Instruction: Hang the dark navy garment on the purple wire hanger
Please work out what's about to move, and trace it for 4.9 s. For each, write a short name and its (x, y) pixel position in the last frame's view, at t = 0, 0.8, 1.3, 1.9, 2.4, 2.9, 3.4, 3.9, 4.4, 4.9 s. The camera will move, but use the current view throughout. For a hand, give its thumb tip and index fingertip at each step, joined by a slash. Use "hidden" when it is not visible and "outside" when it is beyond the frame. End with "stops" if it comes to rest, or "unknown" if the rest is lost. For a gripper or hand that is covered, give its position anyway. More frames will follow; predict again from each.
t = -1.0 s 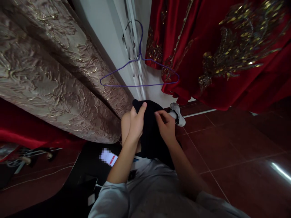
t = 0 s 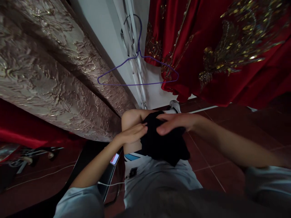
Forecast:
dark navy garment: (163, 140) (147, 123) (153, 121) (154, 118) (161, 100) (157, 102) (160, 94) (149, 120) (138, 130) (145, 90)
purple wire hanger: (138, 62) (138, 62) (138, 62) (144, 57) (136, 54) (139, 55) (146, 38) (119, 76) (100, 101) (117, 37)
left hand: (152, 128)/(147, 133) (113, 115)/(106, 122) (115, 101)/(112, 106) (117, 81)/(125, 76) (117, 69)/(120, 71) (116, 71)/(114, 79) (117, 104)/(121, 76) (126, 82)/(130, 78) (98, 104)/(99, 105) (116, 93)/(107, 78)
right hand: (156, 137)/(153, 135) (149, 92)/(146, 93) (162, 90)/(166, 93) (174, 93)/(170, 76) (184, 65)/(189, 67) unknown

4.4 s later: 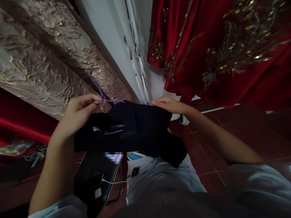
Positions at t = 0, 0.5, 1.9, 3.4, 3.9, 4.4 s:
dark navy garment: (139, 130) (146, 91) (153, 99) (151, 106) (151, 99) (156, 135)
purple wire hanger: (104, 102) (119, 44) (133, 64) stops
left hand: (102, 104)/(103, 105) (118, 94)/(111, 80) (141, 118)/(142, 121) (132, 81)/(131, 82) unknown
right hand: (153, 103)/(152, 108) (187, 46)/(185, 52) (147, 117)/(147, 129) (143, 86)/(142, 95) (138, 111)/(139, 118) (160, 114)/(160, 117)

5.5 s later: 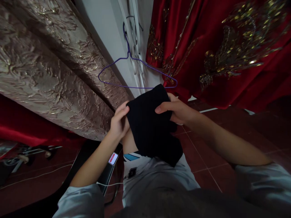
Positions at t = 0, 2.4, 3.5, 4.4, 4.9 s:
dark navy garment: (152, 124) (157, 92) (148, 112) (146, 108) (148, 101)
purple wire hanger: (132, 63) (126, 49) (153, 67) (145, 57) (145, 57)
left hand: (131, 109)/(135, 108) (111, 72)/(109, 78) (118, 92)/(129, 95) (117, 109)/(114, 107) (127, 120)/(126, 119)
right hand: (154, 110)/(152, 106) (213, 28)/(176, 48) (172, 93)/(179, 70) (171, 90)/(175, 62) (149, 106)/(152, 108)

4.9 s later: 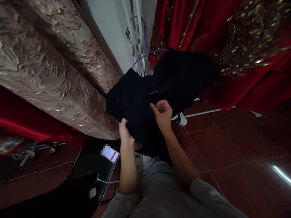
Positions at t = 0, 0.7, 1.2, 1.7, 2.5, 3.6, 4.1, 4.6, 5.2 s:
dark navy garment: (150, 100) (152, 102) (150, 102) (154, 105) (156, 99) (161, 126) (148, 119) (154, 115) (151, 114)
left hand: (129, 119)/(128, 118) (124, 121)/(114, 118) (151, 118)/(151, 118) (154, 108)/(156, 103) (114, 99)/(115, 102) (142, 121)/(139, 120) (112, 106)/(112, 109) (113, 92)/(114, 95) (102, 98)/(104, 97)
right hand: (150, 105)/(154, 108) (155, 112)/(160, 123) (150, 112)/(149, 118) (150, 73)/(149, 85) (144, 109)/(144, 116) (165, 105)/(164, 103) (150, 87)/(156, 93) (166, 85)/(176, 93) (164, 83)/(170, 90)

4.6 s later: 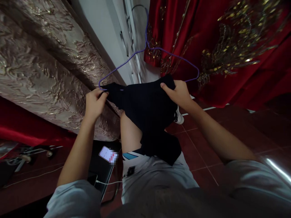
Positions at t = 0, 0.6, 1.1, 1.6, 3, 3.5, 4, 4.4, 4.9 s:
dark navy garment: (150, 115) (147, 114) (149, 116) (147, 116) (155, 104) (161, 91) (146, 115) (132, 139) (136, 114)
purple wire hanger: (147, 56) (147, 56) (147, 56) (144, 60) (141, 57) (151, 34) (124, 76) (96, 119) (102, 67)
left hand: (109, 93)/(110, 96) (97, 99)/(100, 98) (100, 114)/(104, 110) (95, 100)/(98, 99) (115, 77)/(112, 79) (112, 63)/(109, 59) (108, 78)/(121, 78) (100, 130)/(103, 133) (87, 85)/(74, 71)
right hand: (161, 85)/(171, 92) (160, 83)/(166, 90) stops

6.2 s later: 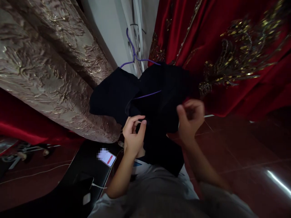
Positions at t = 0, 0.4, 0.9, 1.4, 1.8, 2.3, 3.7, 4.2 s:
dark navy garment: (148, 109) (150, 104) (149, 104) (137, 106) (140, 106) (141, 104) (149, 118) (147, 121)
left hand: (144, 121)/(144, 118) (156, 126)/(152, 122) (156, 131)/(156, 130) (157, 133)/(158, 135) (175, 144)/(174, 147) (166, 132)/(165, 134) (150, 90)/(153, 82) (104, 64)/(107, 64)
right hand: (177, 106)/(181, 106) (161, 123)/(161, 130) (159, 128)/(158, 135) (161, 83)/(160, 93) (162, 61)/(162, 71) (169, 58)/(166, 77) (160, 82)/(159, 92) (150, 99)/(156, 107)

